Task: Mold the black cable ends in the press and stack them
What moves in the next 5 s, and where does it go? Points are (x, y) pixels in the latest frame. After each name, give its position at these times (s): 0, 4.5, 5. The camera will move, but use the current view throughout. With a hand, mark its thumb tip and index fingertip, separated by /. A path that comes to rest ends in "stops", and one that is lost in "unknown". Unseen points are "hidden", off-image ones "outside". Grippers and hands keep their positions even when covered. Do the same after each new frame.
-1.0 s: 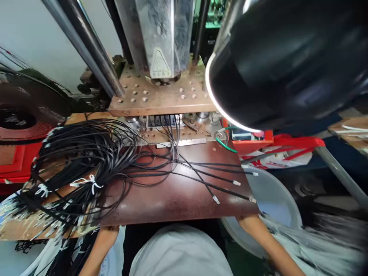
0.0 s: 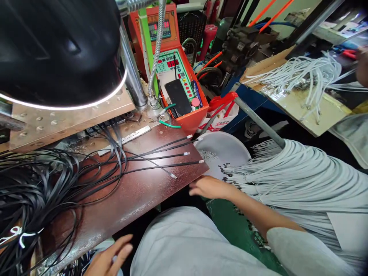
left hand: (126, 242)/(132, 235) outside unknown
right hand: (193, 194)/(193, 194) (133, 251)/(130, 248) (147, 247)/(144, 246)

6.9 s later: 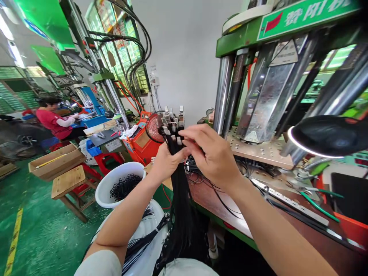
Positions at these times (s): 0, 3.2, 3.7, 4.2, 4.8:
tied bundle of black cables: (181, 184) (238, 199) stops
small bunch of black cables: (224, 195) (239, 189) (237, 189) (234, 189) (242, 193)
left hand: (190, 146)/(184, 149) (235, 147)/(239, 145) unknown

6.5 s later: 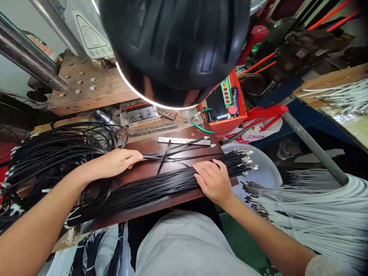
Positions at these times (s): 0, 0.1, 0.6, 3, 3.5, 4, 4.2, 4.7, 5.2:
tied bundle of black cables: (158, 187) (158, 187) (158, 187) (158, 187) (176, 188) (173, 183) (172, 183) (173, 185) (138, 194)
small bunch of black cables: (141, 157) (145, 157) (148, 147) hidden hidden hidden hidden hidden hidden
few flat black cables: hidden hidden hidden hidden hidden (200, 148) (201, 153) (210, 141) (203, 166)
left hand: (144, 157)/(139, 165) (147, 156)/(139, 167) (150, 153)/(153, 148) unknown
right hand: (196, 174)/(192, 166) (196, 174)/(192, 167) (196, 174)/(192, 167) (191, 171)/(190, 164) (194, 194)/(195, 172) (198, 186)/(195, 166) (203, 183)/(198, 171) (204, 184)/(198, 173) (198, 141)/(198, 144)

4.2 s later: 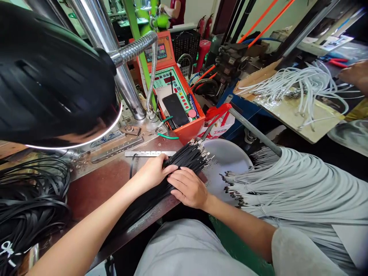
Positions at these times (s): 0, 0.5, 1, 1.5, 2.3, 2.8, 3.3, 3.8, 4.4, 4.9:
tied bundle of black cables: (144, 202) (143, 204) (99, 229) stops
few flat black cables: (168, 163) (160, 154) (165, 177) (159, 175) (151, 175) (158, 167) (155, 171) (158, 170) (156, 174) (154, 177)
slotted metal jig strip: (149, 154) (149, 154) (149, 154) (149, 154) (142, 154) (143, 153) (141, 157) (146, 154) stops
left hand: (174, 163)/(168, 165) (168, 159)/(161, 171) (171, 184)/(175, 183) (164, 180)/(169, 173) (149, 179)/(164, 176) (124, 166)/(134, 162) (129, 168)/(131, 163) (135, 162)/(138, 156) (138, 160)/(139, 153) (139, 160)/(139, 149)
right hand: (172, 192)/(167, 181) (171, 195)/(164, 184) (164, 151)/(165, 154) (184, 133)/(174, 128) (157, 159)/(139, 155) (145, 151)/(141, 149) (138, 156)/(134, 156) (140, 151)/(137, 149) (139, 152)/(135, 150) (141, 155)/(132, 154)

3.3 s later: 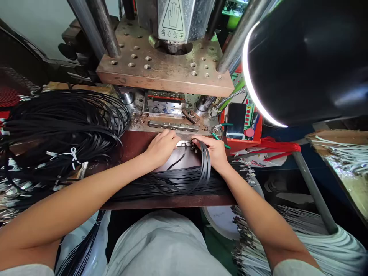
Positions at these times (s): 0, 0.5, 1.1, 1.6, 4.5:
few flat black cables: (205, 165) (210, 166) (207, 168) (198, 169) (191, 171)
slotted metal jig strip: (184, 143) (191, 143) (191, 142) (188, 142) (195, 142)
left hand: (177, 146)/(179, 143) (187, 145)/(190, 141) (189, 145)/(192, 139) (189, 145)/(195, 136) (203, 147)/(204, 145)
right hand: (195, 142)/(190, 140) (201, 139)/(198, 136) (202, 139)/(197, 136) (200, 143)/(190, 137) (211, 145)/(205, 146)

